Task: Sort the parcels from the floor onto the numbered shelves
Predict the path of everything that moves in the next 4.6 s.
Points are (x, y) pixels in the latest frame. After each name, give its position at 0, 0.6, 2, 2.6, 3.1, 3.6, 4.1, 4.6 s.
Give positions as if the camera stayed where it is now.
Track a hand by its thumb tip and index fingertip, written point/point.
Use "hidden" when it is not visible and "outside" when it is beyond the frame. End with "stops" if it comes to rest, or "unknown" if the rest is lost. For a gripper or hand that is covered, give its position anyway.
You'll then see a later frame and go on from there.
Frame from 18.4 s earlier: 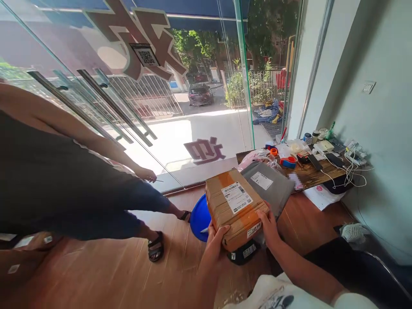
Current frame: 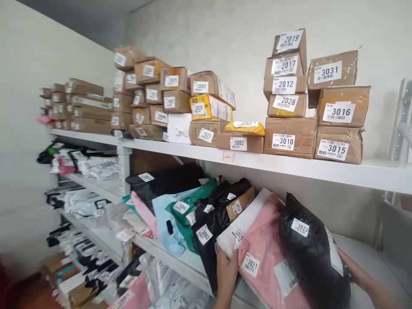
flat yellow padded envelope: (245, 127) (245, 127) outside outside outside stops
stack of five boxes (2019 to 3010): (289, 96) (289, 96) (289, 96) (289, 96) (287, 95) (288, 97) (288, 93) (284, 66)
stack of three boxes (3031, 3016, 3015): (339, 107) (339, 107) (339, 107) (339, 107) (341, 106) (347, 110) (346, 112) (344, 113)
left hand: (232, 248)/(229, 242) (202, 181)/(203, 161) (293, 149)/(268, 116) (319, 126)/(266, 107) (320, 127)/(269, 104) (316, 129)/(276, 101) (315, 123)/(276, 98) (308, 101)/(267, 74)
right hand: (335, 244)/(330, 253) (290, 207)/(303, 195) outside outside (319, 148)/(370, 124) (326, 150)/(374, 120) (327, 150)/(370, 118) (326, 151)/(368, 121)

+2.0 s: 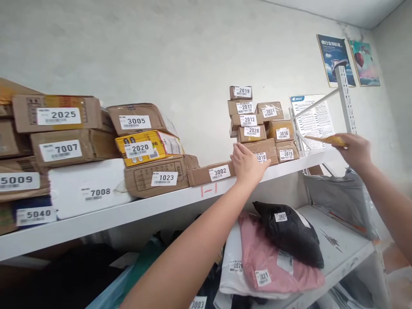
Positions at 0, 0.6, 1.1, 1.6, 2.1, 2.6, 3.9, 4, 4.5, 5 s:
flat yellow padded envelope: (327, 140) (317, 150) (322, 150) stops
stack of five boxes (2019 to 3010): (248, 127) (248, 127) (248, 126) (247, 127) (245, 124) (236, 106) (196, 121) (197, 119) (195, 122) (195, 122)
stack of three boxes (3031, 3016, 3015): (279, 131) (279, 131) (280, 130) (282, 131) (281, 132) (280, 132) (263, 135) (255, 135) (246, 139) (246, 139)
left hand: (266, 161)/(239, 142) (273, 142)/(234, 136) (273, 143)/(237, 134) (271, 144)/(241, 131) (269, 141)/(240, 128) (260, 128)/(229, 112) (230, 152)/(199, 135) (236, 164)/(213, 144) (227, 197)/(211, 178) (203, 216)/(188, 189)
right hand: (335, 142)/(332, 138) (317, 156)/(313, 143) (277, 156)/(293, 136) (279, 155)/(293, 134) (279, 155)/(292, 133) (280, 156)/(292, 135) (260, 162)/(274, 136) (252, 162)/(267, 137) (247, 153)/(265, 137) (225, 126)/(251, 107)

